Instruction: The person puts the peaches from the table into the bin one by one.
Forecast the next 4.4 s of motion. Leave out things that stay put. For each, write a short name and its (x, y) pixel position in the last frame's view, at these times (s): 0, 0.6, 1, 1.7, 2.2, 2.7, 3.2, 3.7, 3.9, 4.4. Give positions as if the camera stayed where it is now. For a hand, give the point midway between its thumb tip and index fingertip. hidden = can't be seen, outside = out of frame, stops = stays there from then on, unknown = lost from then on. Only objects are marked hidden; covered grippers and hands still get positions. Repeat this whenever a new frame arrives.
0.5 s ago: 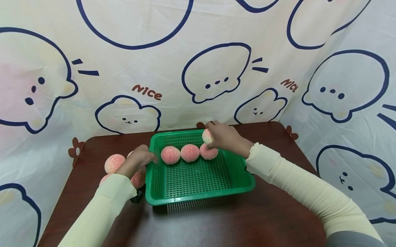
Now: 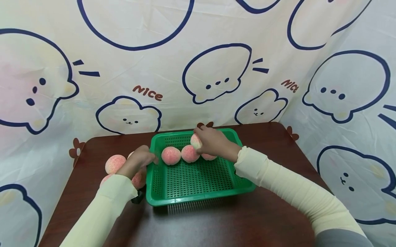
pink and pale yellow peach: (196, 141) (184, 152) (180, 159) (176, 166) (176, 170) (176, 172) (176, 170) (181, 169) stops
right hand: (191, 144) (179, 156) (176, 163) (172, 168) (173, 168) (173, 169) (174, 172) (213, 136) (230, 137) (231, 148)

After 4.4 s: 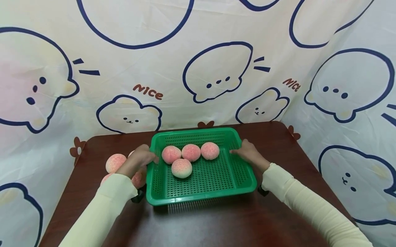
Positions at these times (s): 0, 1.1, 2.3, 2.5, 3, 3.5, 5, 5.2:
pink peach: hidden (138, 160) (143, 157) (142, 151) (136, 148) (135, 149) (145, 130) (148, 129)
left hand: (150, 160) (143, 138) (138, 158) (138, 148) (139, 146) (137, 147) (146, 127) (150, 126)

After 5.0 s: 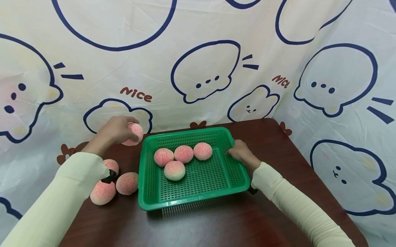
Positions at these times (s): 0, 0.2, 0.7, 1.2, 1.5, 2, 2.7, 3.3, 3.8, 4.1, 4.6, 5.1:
pink peach: (134, 134) (137, 132) (152, 132) (163, 135) (173, 137) (186, 139) (196, 149) (201, 157) (202, 162) (201, 165) stops
left hand: (135, 131) (139, 129) (153, 129) (163, 133) (170, 137) (182, 144) (191, 153) (194, 160) (197, 166) stops

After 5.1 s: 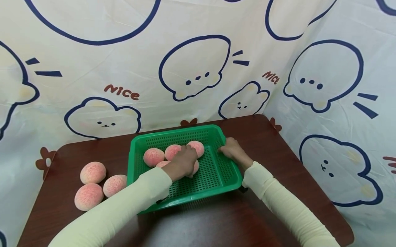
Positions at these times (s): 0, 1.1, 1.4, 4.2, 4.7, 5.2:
pink peach: (93, 173) (93, 173) hidden (85, 161) (93, 153) (102, 144)
left hand: (188, 168) (175, 152) (134, 137) (85, 159) unknown

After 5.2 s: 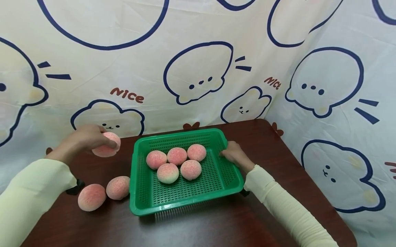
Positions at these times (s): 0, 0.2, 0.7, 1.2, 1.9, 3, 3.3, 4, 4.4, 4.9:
pink peach: (108, 145) (116, 145) (126, 147) (138, 152) (150, 163) (161, 180) (162, 186) (163, 191) stops
left hand: (107, 143) (115, 142) (128, 147) (139, 155) (152, 163) (161, 181) (159, 189) (156, 192) (156, 195) (157, 192)

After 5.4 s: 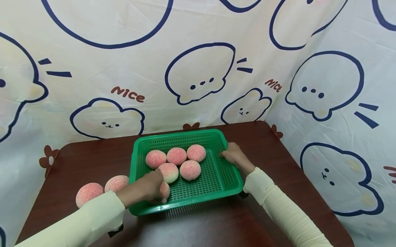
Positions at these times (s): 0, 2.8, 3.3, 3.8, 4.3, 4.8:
pink peach: (117, 184) (121, 173) (115, 160) (124, 153) (138, 155) (150, 159)
left hand: (158, 189) (115, 174) (191, 124) (119, 155) (134, 158) (147, 163)

